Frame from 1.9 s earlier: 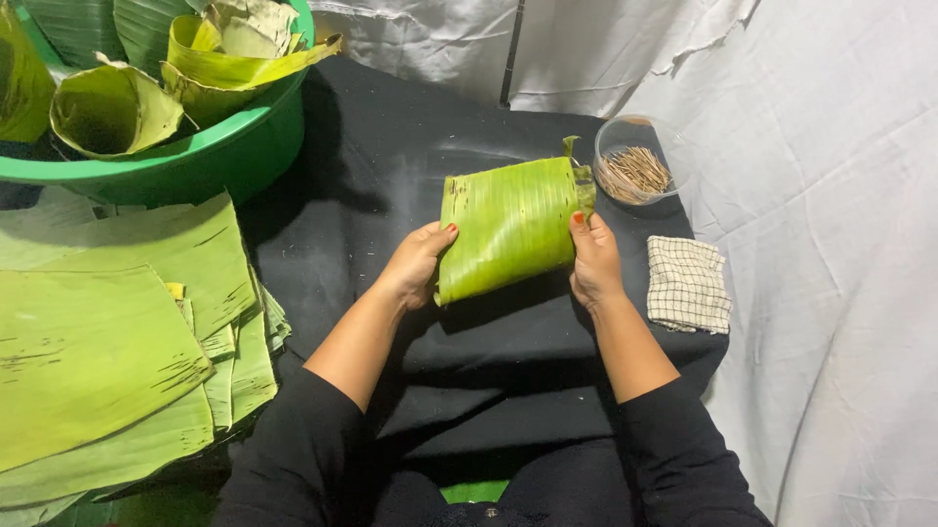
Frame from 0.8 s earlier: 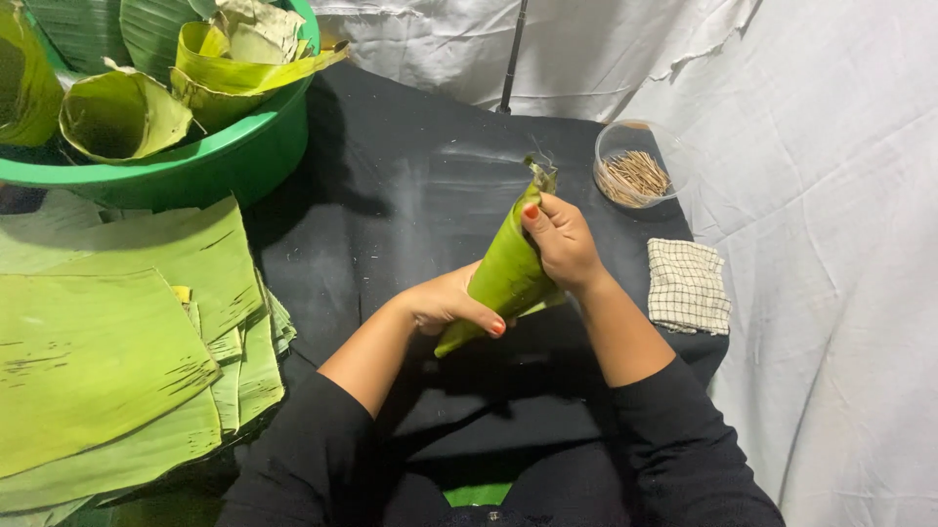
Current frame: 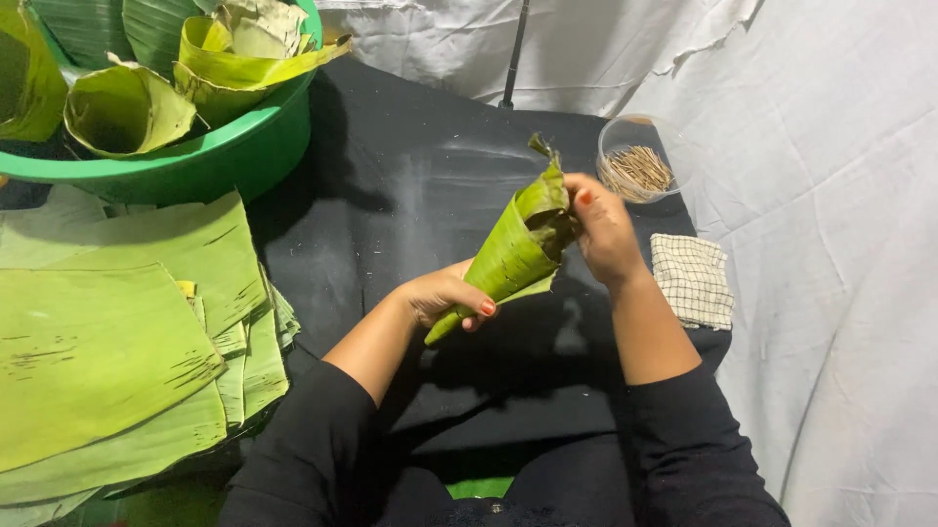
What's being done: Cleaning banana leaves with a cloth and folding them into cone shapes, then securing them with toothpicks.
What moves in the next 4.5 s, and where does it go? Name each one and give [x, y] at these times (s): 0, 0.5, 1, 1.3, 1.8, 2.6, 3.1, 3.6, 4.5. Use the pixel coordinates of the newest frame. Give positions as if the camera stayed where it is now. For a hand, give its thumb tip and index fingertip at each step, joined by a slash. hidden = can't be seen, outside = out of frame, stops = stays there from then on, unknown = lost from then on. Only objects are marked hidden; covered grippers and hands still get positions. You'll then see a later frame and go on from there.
green banana leaf: [511, 252] [511, 251] [512, 246] [514, 246] [496, 222] [516, 214] [520, 209] [523, 205] [584, 209]
left hand: [491, 311]/[512, 272] [487, 318]/[511, 278] [482, 319]/[507, 282] [481, 317]/[508, 283] [480, 292]/[491, 267] [486, 244]/[503, 246] [489, 237]/[502, 231] [513, 262]/[493, 216] [593, 209]/[583, 190]
right hand: [580, 186]/[543, 184] [532, 215]/[534, 209] [544, 206]/[550, 169] [539, 210]/[547, 182] [538, 242]/[554, 196] [547, 238]/[552, 234] [544, 225]/[554, 237] [542, 214]/[552, 232] [606, 193]/[612, 207]

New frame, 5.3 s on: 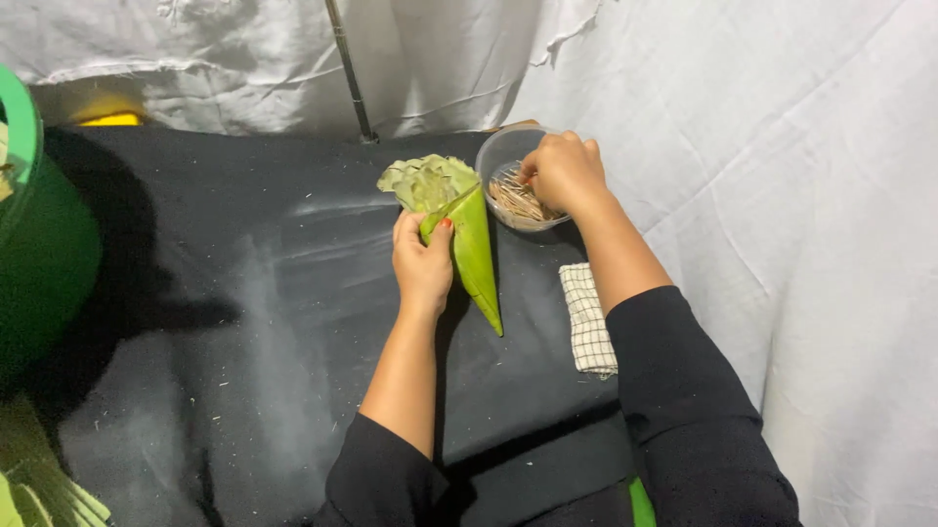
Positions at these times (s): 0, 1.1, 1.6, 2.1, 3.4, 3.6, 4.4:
right hand: [533, 182]/[527, 184] [554, 177]/[545, 160] [557, 189]/[544, 186] [541, 189]/[540, 191] [474, 215]/[465, 218] [469, 217]/[465, 220] [490, 207]/[472, 186]

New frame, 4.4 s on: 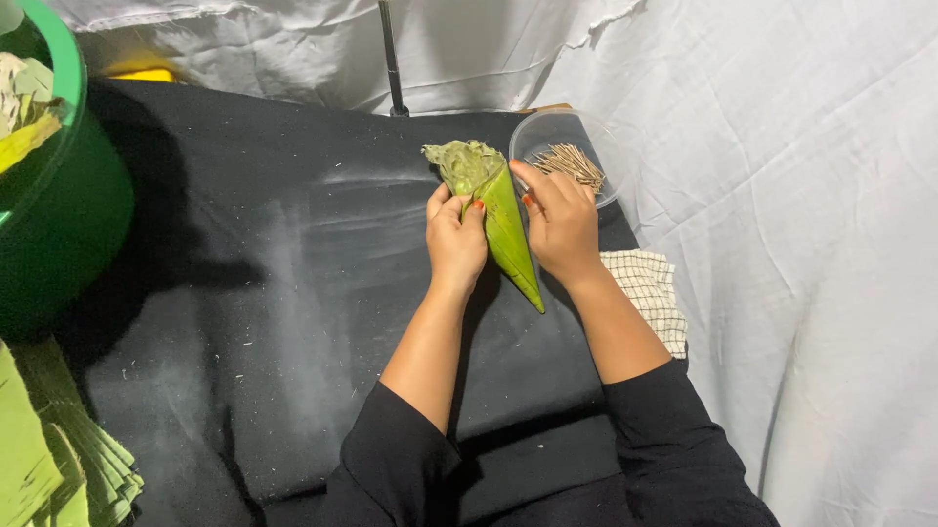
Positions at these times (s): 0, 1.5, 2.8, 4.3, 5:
green banana leaf: [494, 212] [498, 210] [513, 210] [561, 186] [583, 172]
wooden toothpick: hidden [504, 204] [527, 205] hidden hidden
left hand: [478, 205]/[482, 202] [489, 206]/[489, 199] [507, 215]/[517, 211] [564, 280]/[559, 242] [502, 234]/[513, 227]
right hand: [529, 191]/[512, 168] [509, 199]/[513, 204] [531, 194]/[537, 198] [591, 199]/[583, 154] [665, 171]/[618, 123]

